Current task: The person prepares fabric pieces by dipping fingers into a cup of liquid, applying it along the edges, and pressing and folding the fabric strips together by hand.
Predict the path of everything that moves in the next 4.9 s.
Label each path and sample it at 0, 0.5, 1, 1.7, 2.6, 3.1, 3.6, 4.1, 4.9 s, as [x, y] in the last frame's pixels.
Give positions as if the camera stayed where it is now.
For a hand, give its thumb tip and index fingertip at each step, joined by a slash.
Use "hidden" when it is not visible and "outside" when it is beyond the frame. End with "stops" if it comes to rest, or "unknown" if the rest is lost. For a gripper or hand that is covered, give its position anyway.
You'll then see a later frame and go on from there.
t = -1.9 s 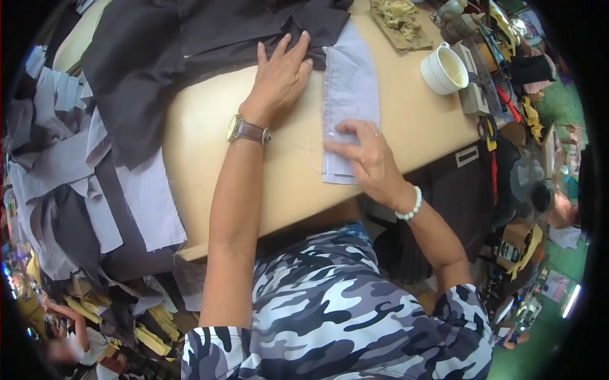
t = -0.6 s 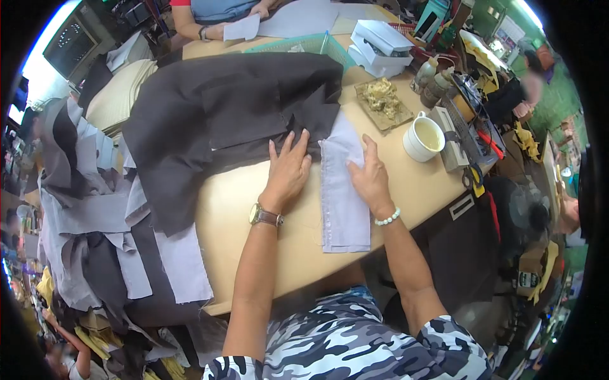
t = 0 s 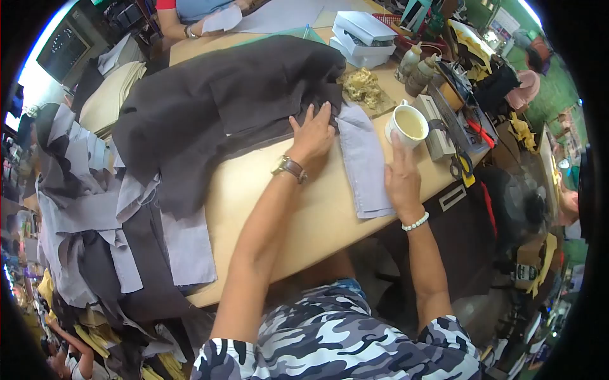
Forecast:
dark trousers with lavender waistband strips: [219, 97] [219, 97] [205, 114] [205, 131] [206, 124] [215, 117] stops
left hand: [328, 129]/[326, 103] [220, 268]/[199, 242] [215, 281]/[205, 261] [242, 276]/[237, 261] [206, 221]/[194, 212] [220, 173]/[218, 165] [205, 192]/[188, 159] [220, 219]/[217, 205] [218, 211]/[197, 166]
right hand: [393, 160]/[400, 127] [431, 139]/[420, 124] [428, 141]/[420, 136] [241, 246]/[231, 203] [242, 251]/[233, 212] [242, 252]/[234, 213] [217, 210]/[201, 168] [234, 168]/[198, 144] [231, 194]/[206, 188]

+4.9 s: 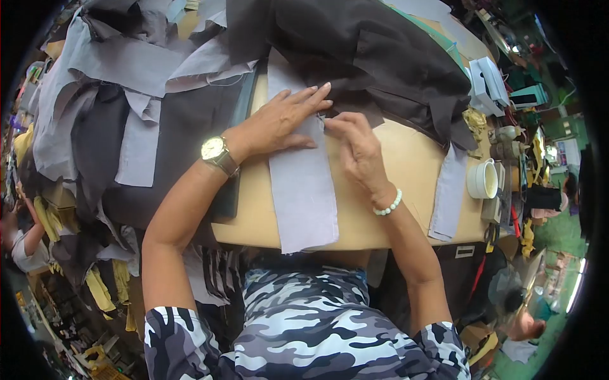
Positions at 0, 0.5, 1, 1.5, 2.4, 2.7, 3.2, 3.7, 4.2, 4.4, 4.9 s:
left hand: [311, 145]/[330, 87] [310, 150]/[325, 84] [311, 152]/[325, 84] [311, 153]/[326, 84] [306, 148]/[332, 92] [306, 153]/[328, 91] [309, 160]/[327, 90] [307, 170]/[325, 91] stops
right hand: [346, 139]/[330, 116] [332, 144]/[323, 119] [333, 148]/[327, 122] [335, 140]/[325, 122] [500, 197]/[500, 178] [490, 200]/[490, 183] [487, 198]/[484, 190] [350, 149]/[329, 139] [338, 143]/[323, 141] [339, 148]/[325, 145] [339, 142]/[323, 136]

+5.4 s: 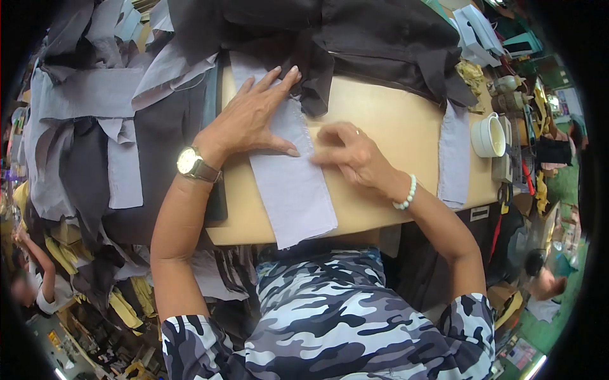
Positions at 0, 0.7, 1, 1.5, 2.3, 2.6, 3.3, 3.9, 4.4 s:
dark trousers with lavender waistband strips: [306, 26] [306, 26] [306, 26] [306, 26] [317, 22] [302, 33] [303, 54] stops
left hand: [292, 152]/[294, 68] [292, 151]/[294, 68] [291, 155]/[294, 70] [289, 151]/[295, 76] [312, 218]/[296, 173] [314, 224]/[295, 171] [316, 226]/[294, 173] unknown
right hand: [330, 158]/[313, 155] [340, 185]/[322, 182] [326, 153]/[310, 143] [468, 158]/[461, 133] [505, 165]/[502, 152] [449, 167]/[431, 157] [343, 186]/[322, 185] [339, 180]/[320, 175] [343, 205]/[329, 193]

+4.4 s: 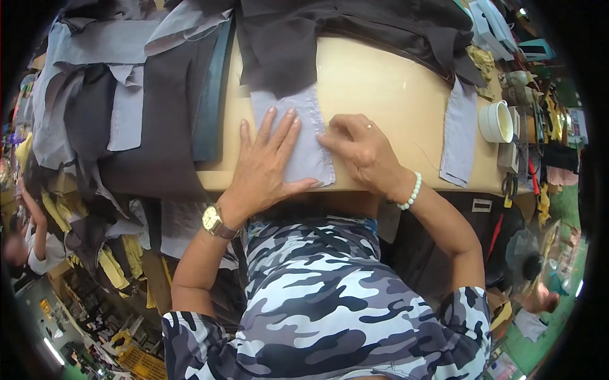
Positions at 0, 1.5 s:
right hand: [342, 158]/[328, 143] [420, 163]/[414, 143]

